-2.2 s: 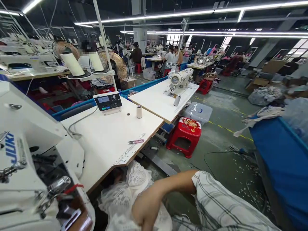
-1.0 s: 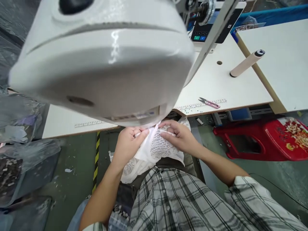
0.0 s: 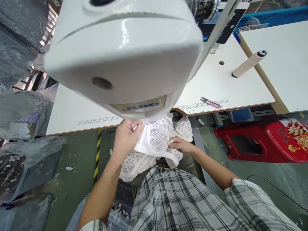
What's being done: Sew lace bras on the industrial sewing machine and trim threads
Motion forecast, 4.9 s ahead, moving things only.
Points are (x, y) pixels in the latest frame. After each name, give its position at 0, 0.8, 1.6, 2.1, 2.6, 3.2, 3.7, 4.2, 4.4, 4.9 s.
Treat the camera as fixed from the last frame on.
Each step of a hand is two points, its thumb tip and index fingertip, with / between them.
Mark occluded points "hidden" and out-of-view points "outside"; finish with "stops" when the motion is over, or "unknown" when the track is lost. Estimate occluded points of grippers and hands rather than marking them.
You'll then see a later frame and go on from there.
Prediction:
white lace bra: (156, 138) (170, 138) (155, 135) (155, 134) (153, 132) (159, 131) (176, 165) (158, 138) (158, 137) (155, 136)
left hand: (141, 125)/(132, 132) (182, 170)/(181, 153) (146, 125)/(134, 133) (142, 123)/(138, 127) (137, 125)/(132, 129) (134, 121)/(131, 120) (174, 157)/(166, 150) (144, 123)/(137, 131) (143, 122)/(136, 131) (153, 150)/(137, 134)
right hand: (169, 146)/(167, 150) (188, 159)/(188, 165) (159, 126)/(164, 127) (158, 123)/(160, 122) (170, 126)/(156, 128) (180, 121)/(177, 119) (164, 156)/(160, 161) (151, 125)/(170, 128) (152, 124)/(170, 126) (163, 124)/(174, 130)

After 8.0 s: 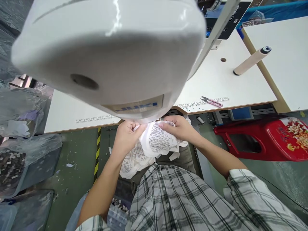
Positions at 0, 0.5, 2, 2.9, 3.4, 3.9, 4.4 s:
white lace bra: (158, 139) (156, 136) (174, 173) (155, 133) (152, 132) (159, 131) (168, 133)
left hand: (145, 125)/(139, 135) (144, 124)/(138, 131) (169, 157)/(161, 160) (142, 122)/(137, 123) (137, 123)/(134, 124) (140, 121)/(138, 124) (134, 123)/(133, 123)
right hand: (156, 123)/(169, 131) (160, 123)/(160, 124) (171, 159)/(162, 157) (157, 122)/(159, 120) (172, 121)/(154, 123) (170, 124)/(165, 122) (184, 121)/(179, 119)

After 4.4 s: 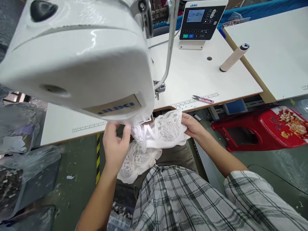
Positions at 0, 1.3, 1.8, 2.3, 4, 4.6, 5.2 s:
white lace bra: (158, 132) (147, 136) (151, 136) (152, 134) (175, 123) stops
white lace bra: (135, 162) (135, 162) (135, 162) (135, 162) (168, 157) (152, 141) (151, 136)
left hand: (128, 126)/(126, 126) (132, 125)/(130, 129) (161, 153)/(141, 138) (151, 143)/(148, 134) (161, 146)/(160, 154) (143, 130)/(138, 138) (136, 127)/(127, 138)
right hand: (176, 119)/(172, 118) (146, 125)/(163, 127) (156, 126)/(169, 130) (164, 126)/(176, 132) unknown

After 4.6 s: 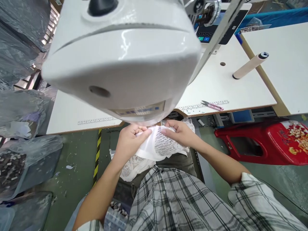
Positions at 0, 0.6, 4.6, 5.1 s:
white lace bra: (160, 144) (158, 138) (160, 132) (173, 161)
left hand: (151, 131)/(144, 138) (143, 127)/(134, 137) unknown
right hand: (159, 131)/(169, 134) (160, 128)/(159, 124) (174, 125)/(169, 123) (167, 162)/(164, 165)

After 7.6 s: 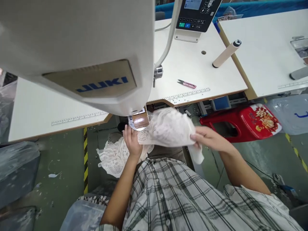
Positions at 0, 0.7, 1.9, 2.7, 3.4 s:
white lace bra: (167, 130) (161, 128) (166, 116) stops
white lace bra: (115, 157) (121, 155) hidden (130, 114) (138, 128)
right hand: (187, 137)/(191, 143) (150, 132)/(150, 117) (152, 140)/(154, 138) (144, 119)/(149, 119) (163, 134)/(163, 140)

